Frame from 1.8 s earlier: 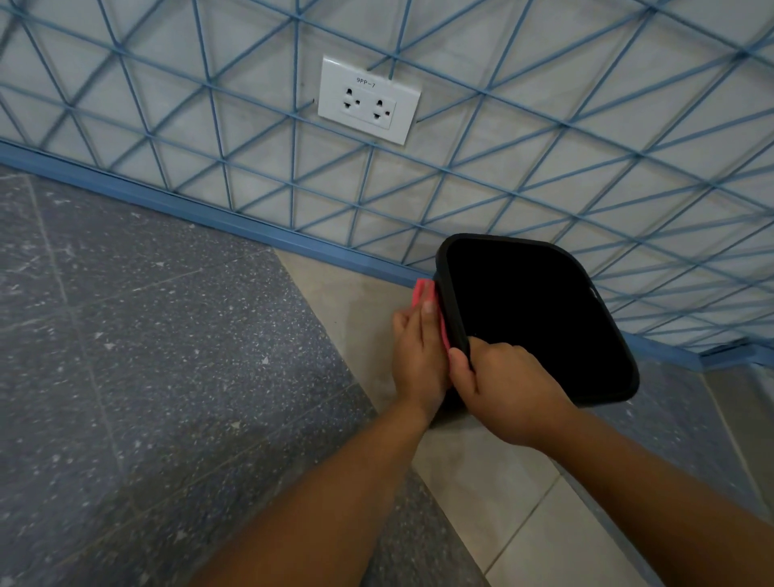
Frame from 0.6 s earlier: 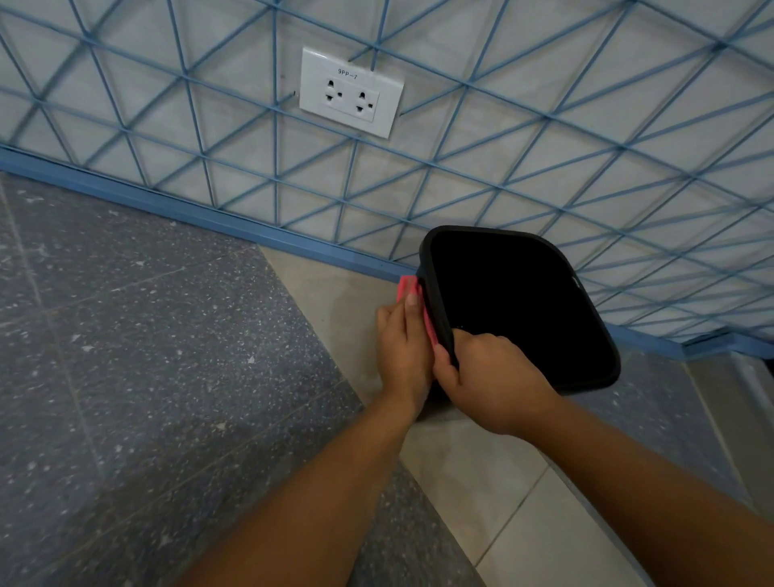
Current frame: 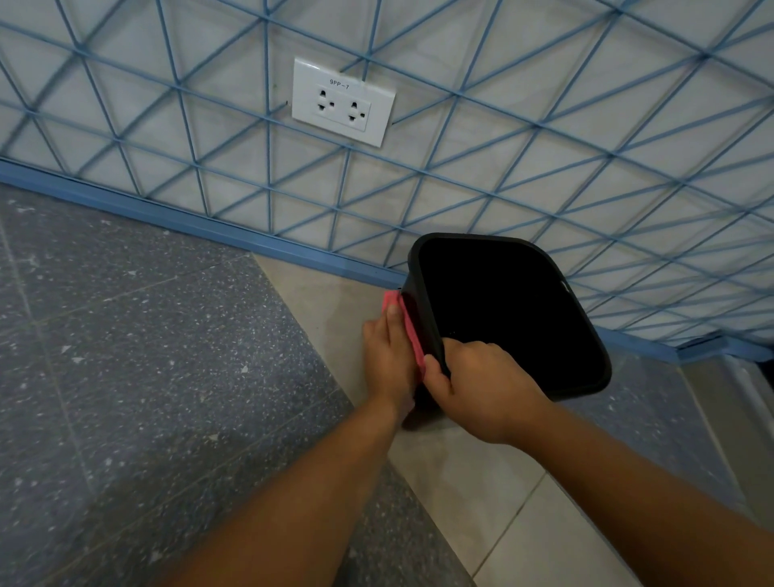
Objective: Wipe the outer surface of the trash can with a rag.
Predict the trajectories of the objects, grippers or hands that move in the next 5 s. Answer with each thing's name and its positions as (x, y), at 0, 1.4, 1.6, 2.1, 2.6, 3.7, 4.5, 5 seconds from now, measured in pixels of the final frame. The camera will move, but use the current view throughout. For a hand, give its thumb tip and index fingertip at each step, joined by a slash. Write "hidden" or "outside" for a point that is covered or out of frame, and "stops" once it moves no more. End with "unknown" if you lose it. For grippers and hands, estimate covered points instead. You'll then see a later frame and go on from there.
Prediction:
pink rag: (404, 322) (408, 310) (409, 328) (410, 320) (407, 302) (414, 310) stops
left hand: (391, 300)/(406, 298) (404, 314)/(404, 289) (399, 314)/(396, 304) (411, 321)/(400, 291) (408, 299)/(407, 289) (416, 316)/(416, 285) (404, 306)/(404, 285) (413, 314)/(412, 287)
right hand: (420, 353)/(437, 372) (421, 342)/(437, 366) stops

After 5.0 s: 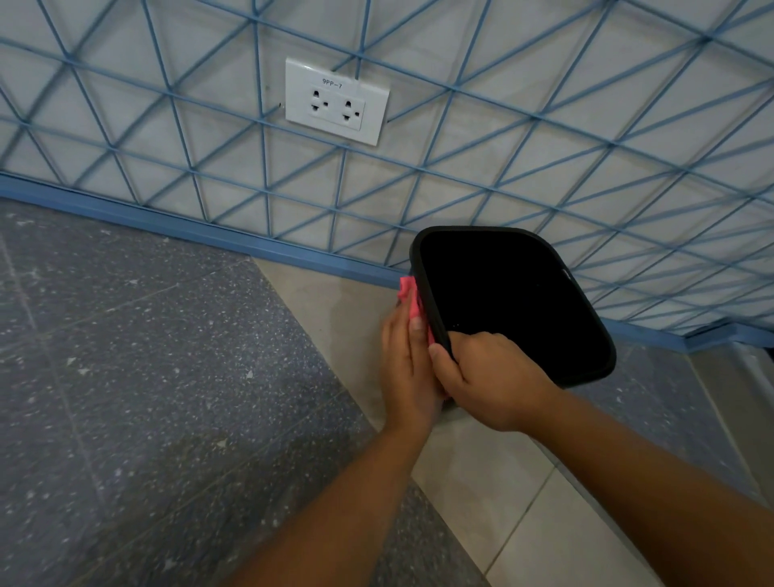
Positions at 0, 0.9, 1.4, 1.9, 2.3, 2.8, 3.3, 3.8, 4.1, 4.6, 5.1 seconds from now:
black plastic trash can: (507, 307) (504, 305) (493, 308) (480, 315) (479, 308) (482, 314) (489, 314) stops
pink rag: (416, 305) (408, 293) (344, 366) (354, 364) (402, 368) (395, 358) (390, 344) (388, 343) (384, 352) (401, 348) (389, 345)
left hand: (416, 315)/(414, 287) (403, 297)/(404, 283) (341, 327)/(348, 332) (339, 358)/(362, 356) (395, 347)/(405, 348) (402, 343)/(401, 346) (411, 334)/(406, 332) (398, 339)/(404, 333) (400, 333)/(404, 330) (402, 332)/(404, 318) (394, 343)/(399, 336)
right hand: (426, 342)/(441, 368) (424, 340)/(441, 366) (430, 340)/(456, 372) (431, 415)/(431, 371) (425, 362)/(447, 380) (423, 374)/(444, 397) stops

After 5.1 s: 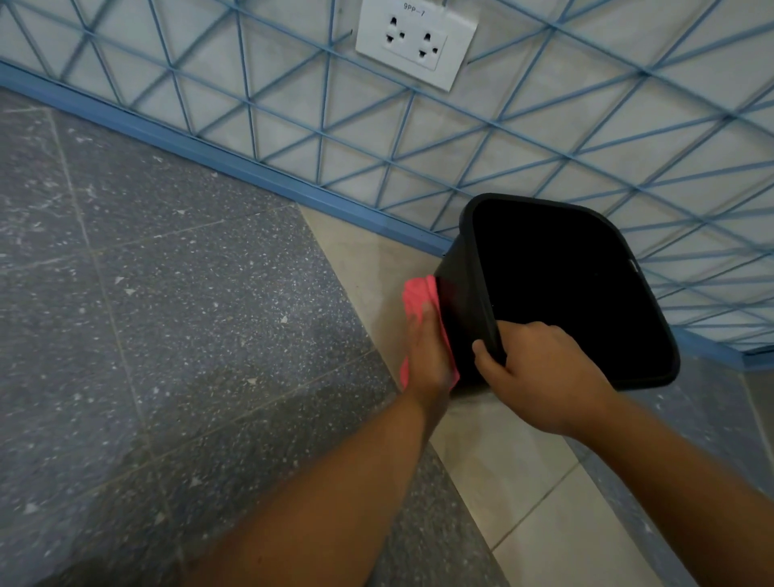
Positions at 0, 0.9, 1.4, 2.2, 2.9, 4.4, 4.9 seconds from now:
pink rag: (426, 312) (420, 319) (441, 324) (420, 296) (431, 311) (426, 274) (414, 284)
left hand: (432, 311)/(436, 305) (429, 296)/(436, 296) (434, 310)/(450, 298) (424, 291)/(424, 291) (428, 301)/(446, 295) (432, 257)/(446, 257) (416, 270)/(444, 271)

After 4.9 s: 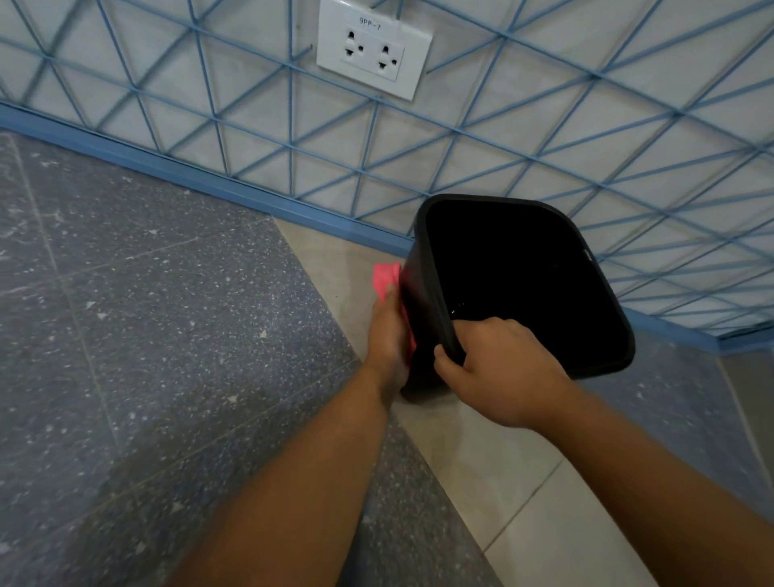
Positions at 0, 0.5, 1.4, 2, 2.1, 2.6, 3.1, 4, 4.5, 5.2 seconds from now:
black plastic trash can: (514, 289) (519, 289) (517, 287) (516, 286) (517, 288) (519, 287) (525, 297) (530, 297) (530, 306) (544, 320)
pink rag: (391, 290) (401, 281) (403, 309) (398, 318) (406, 313) (395, 307) (400, 328) (405, 306) (371, 358) (370, 282)
left hand: (392, 277)/(420, 276) (405, 267)/(426, 268) (403, 302)/(422, 290) (396, 315)/(423, 307) (405, 315)/(429, 304) (398, 292)/(425, 300) (404, 325)/(423, 327) (413, 285)/(431, 298) (371, 305)/(387, 329) (365, 256)/(371, 249)
right hand: (429, 345)/(458, 364) (430, 343)/(459, 362) (434, 340)/(465, 360) (433, 336)/(467, 357) (432, 339)/(465, 358) (437, 337)/(469, 357) (440, 334)/(471, 360) (446, 346)/(472, 369) (418, 342)/(456, 346) (518, 371)/(533, 377)

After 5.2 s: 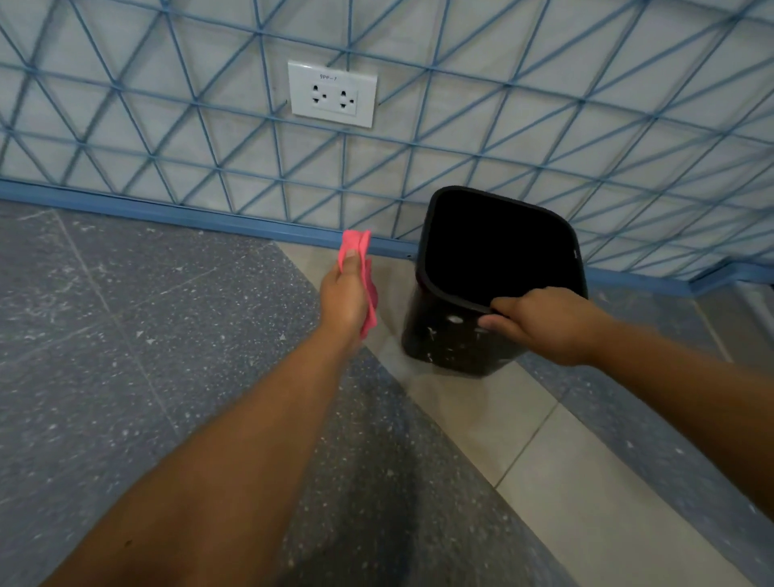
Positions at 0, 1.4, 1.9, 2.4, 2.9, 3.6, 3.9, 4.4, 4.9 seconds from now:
black plastic trash can: (495, 276) (462, 250) (468, 255) (471, 251) (475, 256) stops
pink rag: (360, 274) (358, 290) (387, 324) (400, 308) (404, 313) (393, 315) (392, 311) (396, 311) (392, 291)
left hand: (352, 253)/(357, 249) (347, 268)/(353, 274) (382, 301)/(397, 314) (395, 297)/(405, 301) (405, 297)/(414, 298) (389, 305)/(409, 305) (391, 304)/(413, 300) (394, 309)/(416, 302) (387, 284)/(412, 286)
right hand: (480, 317)/(497, 323) (415, 279)/(437, 301) (428, 293)/(437, 295) (424, 293)/(433, 300) (425, 296)/(436, 306) (426, 304)/(436, 314) stops

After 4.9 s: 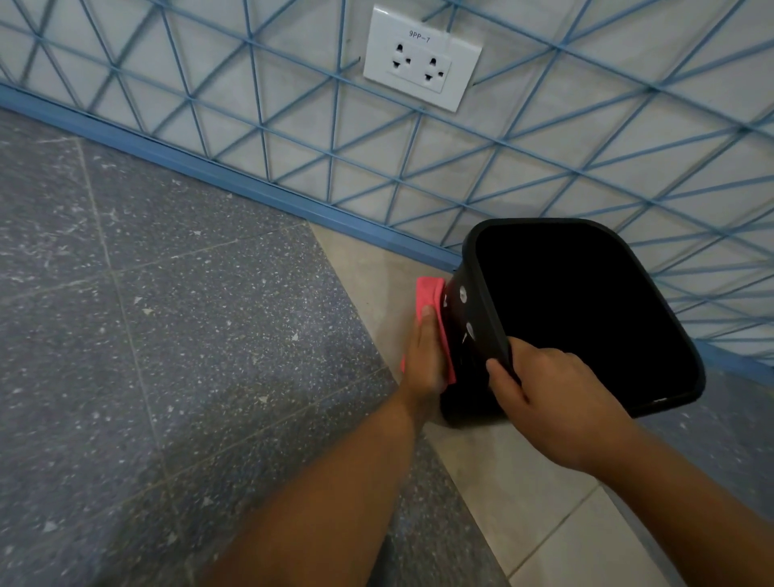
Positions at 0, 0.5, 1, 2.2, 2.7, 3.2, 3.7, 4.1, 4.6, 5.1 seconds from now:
black plastic trash can: (571, 320) (570, 318) (564, 314) (565, 314) (564, 315) (563, 315) (561, 312) stops
pink rag: (432, 312) (435, 344) (430, 333) (424, 330) (431, 341) (430, 323) (424, 340) (423, 326) (431, 345) (429, 349)
left hand: (429, 304)/(456, 310) (432, 336)/(451, 332) (433, 331)/(447, 329) (432, 320)/(443, 319) (438, 334)/(443, 338) (431, 313)/(450, 314) (425, 328)/(442, 326) (423, 315)/(442, 312) (439, 336)/(456, 331) (438, 339)/(441, 334)

